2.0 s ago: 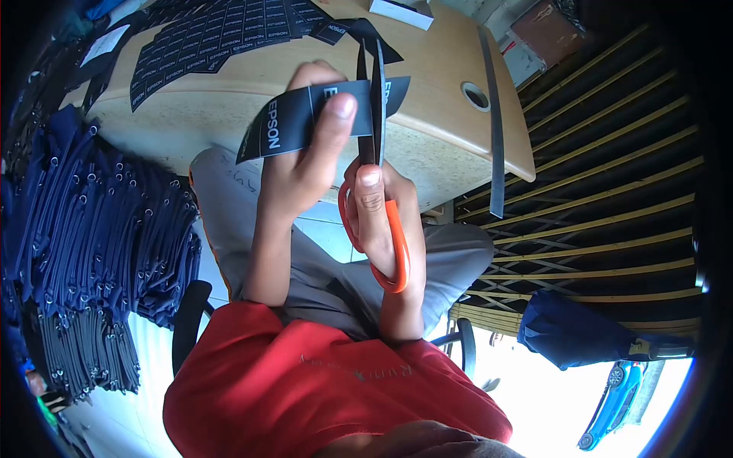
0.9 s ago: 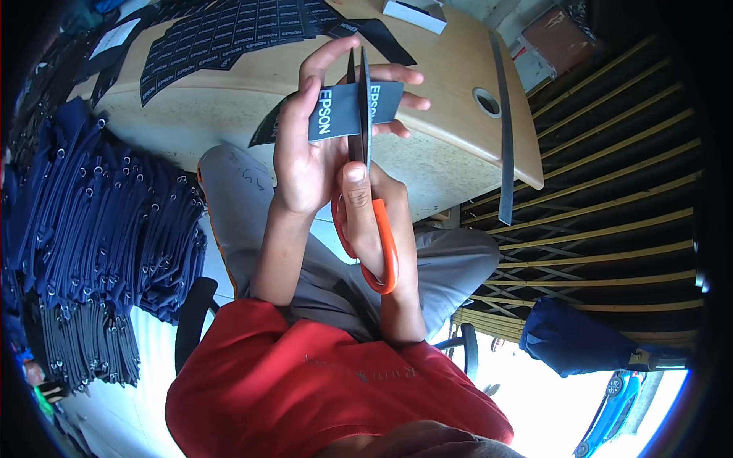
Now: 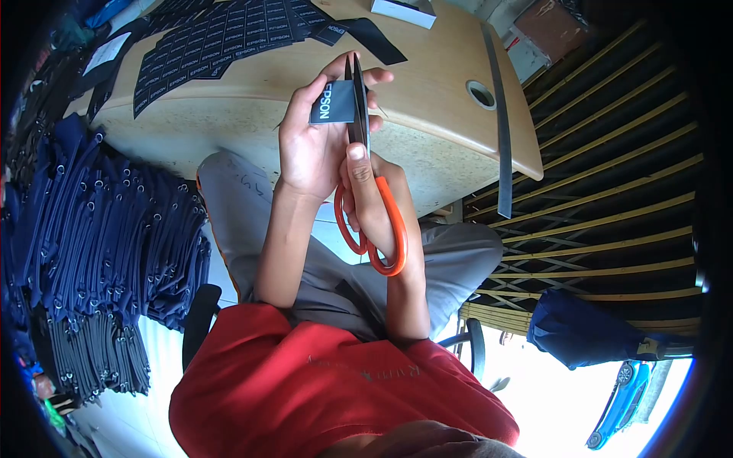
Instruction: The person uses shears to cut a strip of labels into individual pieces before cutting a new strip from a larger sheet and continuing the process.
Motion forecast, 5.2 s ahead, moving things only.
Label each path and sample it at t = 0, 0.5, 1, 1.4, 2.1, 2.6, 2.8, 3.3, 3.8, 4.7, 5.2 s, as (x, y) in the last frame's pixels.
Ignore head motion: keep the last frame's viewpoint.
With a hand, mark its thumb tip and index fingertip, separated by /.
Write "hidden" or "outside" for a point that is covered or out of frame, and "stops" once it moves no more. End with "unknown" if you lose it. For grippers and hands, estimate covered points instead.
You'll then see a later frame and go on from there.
orange-handled shears: (363, 160) (380, 165) (495, 221) (439, 197) (458, 117) outside outside (430, 90) (420, 161) (394, 216) (395, 212)
black EPSON label strip: (325, 104) (304, 107) (292, 130) (304, 117) (290, 108) (260, 93) (239, 93) (289, 104) (332, 110) (394, 124) (355, 106)
single black EPSON label: (364, 101) (348, 103) (333, 124) (341, 129) (409, 73) (399, 9) outside hidden hidden hidden hidden
left hand: (315, 78)/(361, 54) (308, 77)/(355, 51) (292, 99)/(335, 46) (291, 105)/(339, 38) (267, 96)/(296, 51) (255, 75)/(277, 67) (240, 78)/(261, 63) (310, 76)/(345, 38) (359, 79)/(403, 68) (407, 102)/(425, 123) (368, 74)/(406, 80)
right hand: (355, 147)/(347, 192) (375, 153)/(357, 191) (548, 207)/(475, 224) (400, 188)/(397, 178) (425, 87)/(431, 90) outside outside (494, 56)/(372, 51) (418, 146)/(390, 131) (376, 204)/(379, 215) (370, 210)/(359, 210)

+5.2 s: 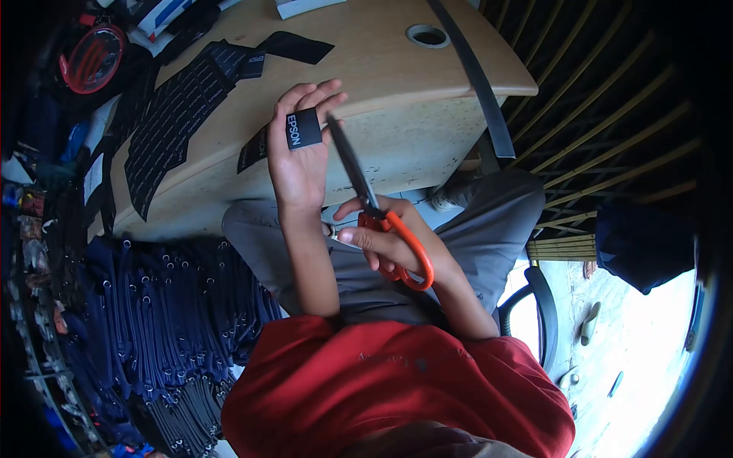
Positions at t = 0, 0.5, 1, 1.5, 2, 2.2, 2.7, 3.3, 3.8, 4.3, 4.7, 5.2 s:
orange-handled shears: (376, 212) (426, 92) (432, 106) (396, 138) (433, 147) (400, 144) (301, 195) (301, 217) (318, 195) (326, 200) stops
black EPSON label strip: (282, 136) (301, 195) (279, 161) (280, 177) (318, 187) (261, 172) (209, 179) (220, 170) (256, 157) (260, 160) (264, 167) (263, 170)
left hand: (273, 102)/(317, 80) (302, 172)/(353, 127) (259, 139)/(296, 92) (299, 135)/(332, 87) (346, 164)/(336, 179) (266, 136)/(292, 162) (188, 154)/(221, 153) (211, 146)/(236, 155) (244, 155)/(261, 156) (267, 150)/(271, 164) (273, 157)/(276, 171) (276, 159)/(277, 169)
right hand: (343, 226)/(343, 223) (413, 59)/(369, 74) (487, 92)/(401, 100) (324, 140)/(351, 117) (384, 132)/(398, 136) (421, 160)/(374, 149) (299, 212)/(291, 200) (287, 235)/(293, 213) (298, 201)/(307, 203) (299, 221)/(316, 209) (302, 220)/(321, 212) (302, 219)/(323, 213)

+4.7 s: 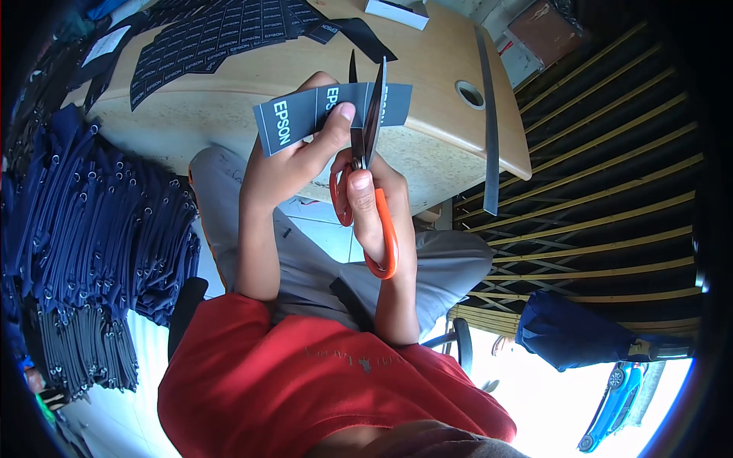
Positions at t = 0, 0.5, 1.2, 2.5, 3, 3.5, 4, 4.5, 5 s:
right hand: (340, 173)/(341, 180) (340, 172)/(343, 182) (339, 179)/(343, 178) (346, 191)/(344, 178) (348, 183)/(346, 184) (352, 181)/(341, 176) (365, 206)/(344, 179) (395, 214)/(341, 173) (383, 207)/(343, 188)

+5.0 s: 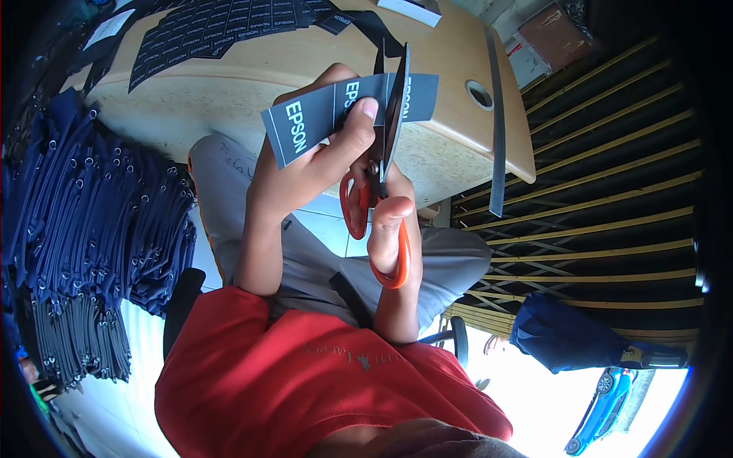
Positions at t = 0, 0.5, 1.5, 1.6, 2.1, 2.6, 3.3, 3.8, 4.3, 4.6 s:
orange-handled shears: (379, 180) (375, 180) (369, 172) (365, 173) (346, 169) (340, 149) (427, 158) (404, 143) (461, 161) (497, 176)
black EPSON label strip: (349, 108) (340, 107) (322, 103) (314, 99) (257, 90) (294, 76) (382, 92) (395, 109) (467, 85) (416, 49)
single black EPSON label: hidden hidden hidden hidden (364, 86) (348, 86) (392, 120) (411, 138) (429, 155) (464, 164)
left hand: (376, 107)/(357, 119) (368, 107)/(352, 120) (353, 99)/(343, 116) (348, 88)/(339, 113) (268, 63)/(325, 22) (295, 57)/(337, 43) (354, 75)/(394, 71) (355, 89)/(384, 81) (402, 48)/(423, 51) (386, 41)/(382, 29)
right hand: (402, 205)/(353, 182) (392, 205)/(361, 197) (374, 177)/(353, 200) (372, 177)/(349, 201) (351, 172)/(333, 201) (341, 137)/(329, 184) (409, 138)/(413, 132) (392, 136)/(400, 140) (442, 154)/(455, 139) (477, 169)/(492, 154)

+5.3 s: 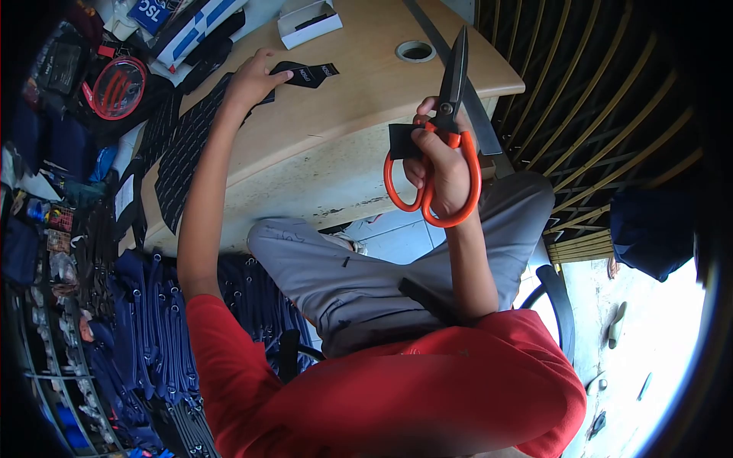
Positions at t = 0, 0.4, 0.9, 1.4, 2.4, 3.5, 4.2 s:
orange-handled shears: (444, 126) (440, 127) (424, 133) (386, 159) (419, 153) (325, 209) (327, 191)
single black EPSON label: (404, 141) (400, 142) (385, 150) (332, 173) (357, 149) (261, 132) (246, 137)
left hand: (294, 75)/(273, 52) (291, 94)/(284, 63) (386, 147)/(387, 145) (339, 162)/(326, 169) (365, 159)/(370, 150) (270, 136)/(287, 143) (254, 140)/(277, 148)
right hand: (418, 134)/(422, 111) (414, 136)/(419, 112) (396, 146)/(398, 128) (363, 169)/(355, 173) (384, 167)/(380, 163) (298, 212)/(315, 231) (320, 191)/(316, 197)

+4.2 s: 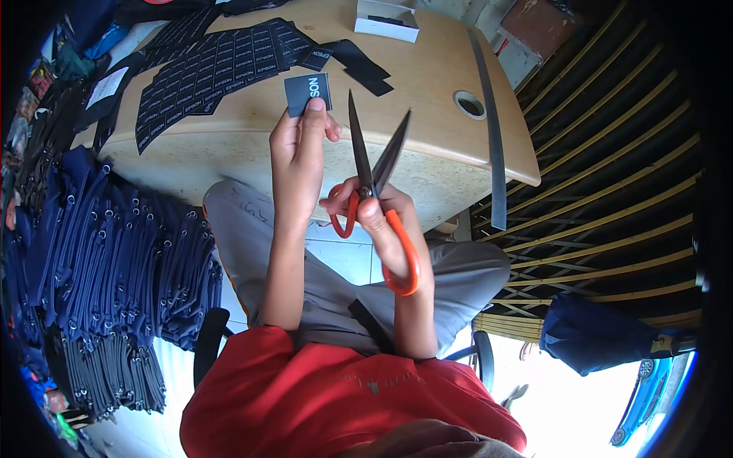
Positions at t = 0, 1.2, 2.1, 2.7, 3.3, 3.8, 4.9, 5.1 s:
orange-handled shears: (369, 197) (401, 205) (402, 210) (404, 208) (405, 208) (405, 208) stops
single black EPSON label: (308, 94) (385, 141) (386, 145) (390, 145) (387, 147) (386, 148) hidden hidden
left hand: (317, 101)/(331, 124) (396, 155)/(393, 166) (396, 159)/(393, 168) (400, 161)/(396, 170) stops
right hand: (374, 197)/(343, 195) (387, 210)/(369, 205) (390, 217)/(371, 212) (397, 210)/(369, 200) (398, 211)/(368, 200) (397, 208)/(367, 206) (386, 207)/(361, 210) (385, 205)/(360, 209)

